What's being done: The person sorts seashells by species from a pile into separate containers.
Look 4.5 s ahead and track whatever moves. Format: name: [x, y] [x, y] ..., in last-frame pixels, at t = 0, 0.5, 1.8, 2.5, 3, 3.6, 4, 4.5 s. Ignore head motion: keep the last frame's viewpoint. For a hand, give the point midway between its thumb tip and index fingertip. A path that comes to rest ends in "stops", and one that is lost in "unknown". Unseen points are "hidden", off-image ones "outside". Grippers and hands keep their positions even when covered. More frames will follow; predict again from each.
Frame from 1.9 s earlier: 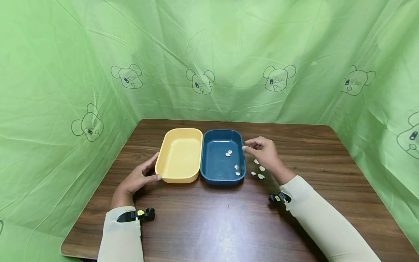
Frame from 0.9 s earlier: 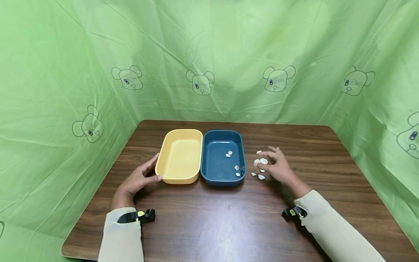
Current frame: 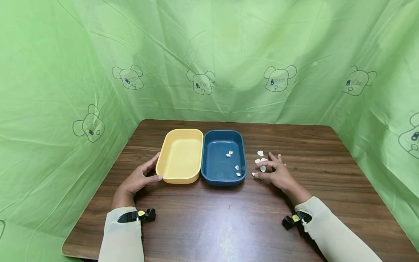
small white seashell: [253, 174] [254, 174] [257, 168] [260, 159] [257, 156] [248, 151] [237, 152] [230, 149]
right hand: [256, 172] [254, 176] [258, 170] [261, 162] [257, 158] [247, 153] [237, 154] [229, 152]

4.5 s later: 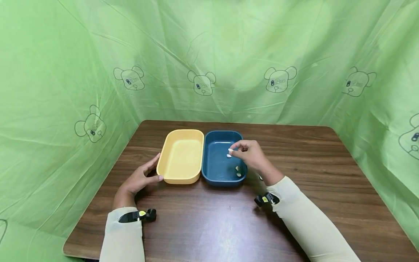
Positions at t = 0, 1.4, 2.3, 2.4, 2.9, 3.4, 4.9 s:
small white seashell: [230, 150] [237, 171] stops
right hand: [229, 152] [241, 146] [260, 142] [261, 143] [264, 146] [262, 151] [262, 153]

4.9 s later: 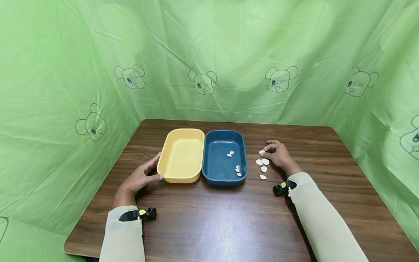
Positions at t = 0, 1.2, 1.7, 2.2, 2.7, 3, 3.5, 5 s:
broad white seashell: [262, 153] [264, 147] [263, 142] [254, 140] [240, 139] [231, 142] [217, 143] [182, 167]
right hand: [263, 153] [264, 148] [263, 143] [254, 140] [240, 140] [230, 142] [215, 143] [197, 144]

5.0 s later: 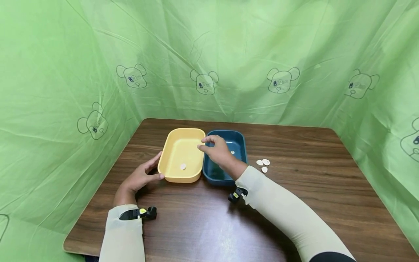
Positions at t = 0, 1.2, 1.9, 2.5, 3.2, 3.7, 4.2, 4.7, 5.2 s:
right hand: [198, 144] [243, 135] [262, 142] [271, 151] [270, 159] [267, 163] [267, 164] [267, 163] [267, 160]

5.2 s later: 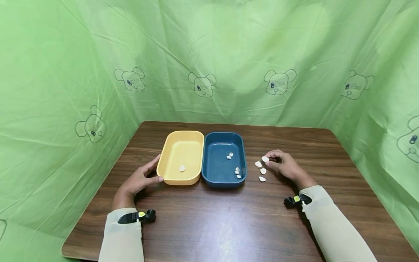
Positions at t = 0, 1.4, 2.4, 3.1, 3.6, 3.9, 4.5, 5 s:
oval white seashell: [265, 159] [246, 137] [206, 140] [198, 164] stops
right hand: [265, 161] [245, 139] [203, 141] [191, 144] [200, 139] [209, 137] [234, 135] [251, 140]

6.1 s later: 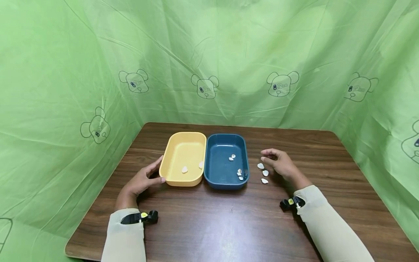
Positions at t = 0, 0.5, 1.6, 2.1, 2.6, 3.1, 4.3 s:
teardrop white seashell: [261, 166] [261, 166] [260, 166] [261, 164] [261, 162] [263, 155] [251, 140]
right hand: [262, 157] [262, 162] [261, 167] [261, 166] [263, 163] [263, 156] [251, 141]

